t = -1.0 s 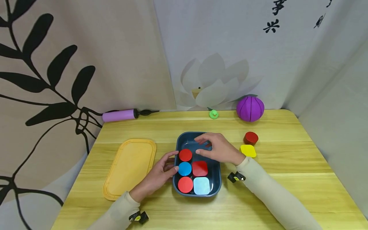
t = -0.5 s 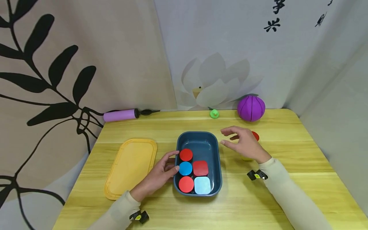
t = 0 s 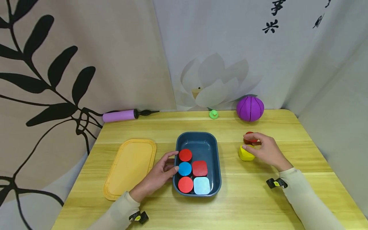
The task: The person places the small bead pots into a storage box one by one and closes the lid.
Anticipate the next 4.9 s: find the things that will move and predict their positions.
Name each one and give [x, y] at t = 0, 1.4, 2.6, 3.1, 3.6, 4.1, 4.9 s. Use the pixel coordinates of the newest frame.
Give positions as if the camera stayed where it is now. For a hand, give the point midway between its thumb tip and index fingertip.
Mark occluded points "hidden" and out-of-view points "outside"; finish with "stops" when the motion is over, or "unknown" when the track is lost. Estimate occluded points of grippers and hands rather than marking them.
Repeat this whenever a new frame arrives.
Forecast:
yellow square bead pot: [247, 153] [244, 149] [211, 143] [200, 149] [198, 154] stops
right hand: [239, 142] [240, 149] [208, 142] [195, 149] [193, 155] [194, 152] [218, 131]

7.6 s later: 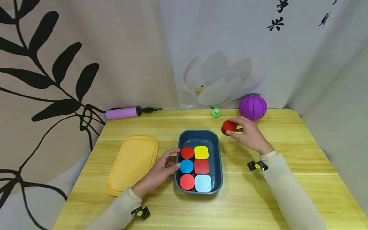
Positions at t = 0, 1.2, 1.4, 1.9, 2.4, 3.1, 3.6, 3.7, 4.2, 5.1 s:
red round bead pot: [229, 128] [192, 138] stops
yellow storage box lid: [133, 165] [133, 165] [133, 165] [133, 165] [133, 165] [133, 165] [133, 165] [133, 165] [133, 165] [135, 155]
left hand: [177, 157] [177, 156] [176, 156] [177, 156] [177, 155] [167, 154] [133, 155] [126, 156] [111, 158] [112, 157]
right hand: [224, 126] [187, 139] [187, 141] [188, 142] [190, 139] [172, 152] [146, 159] [144, 161] [144, 167] [152, 157]

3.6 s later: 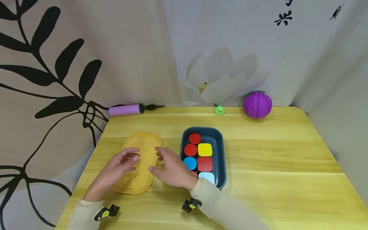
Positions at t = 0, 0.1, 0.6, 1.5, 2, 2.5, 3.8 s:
yellow storage box lid: [138, 162] [138, 162] [138, 162] [137, 153] [155, 149] [174, 152] hidden
left hand: [135, 153] [128, 153] [113, 155] [115, 154] [130, 152] [147, 153] unknown
right hand: [148, 157] [146, 160] [146, 165] [154, 155] [171, 153] [195, 132] unknown

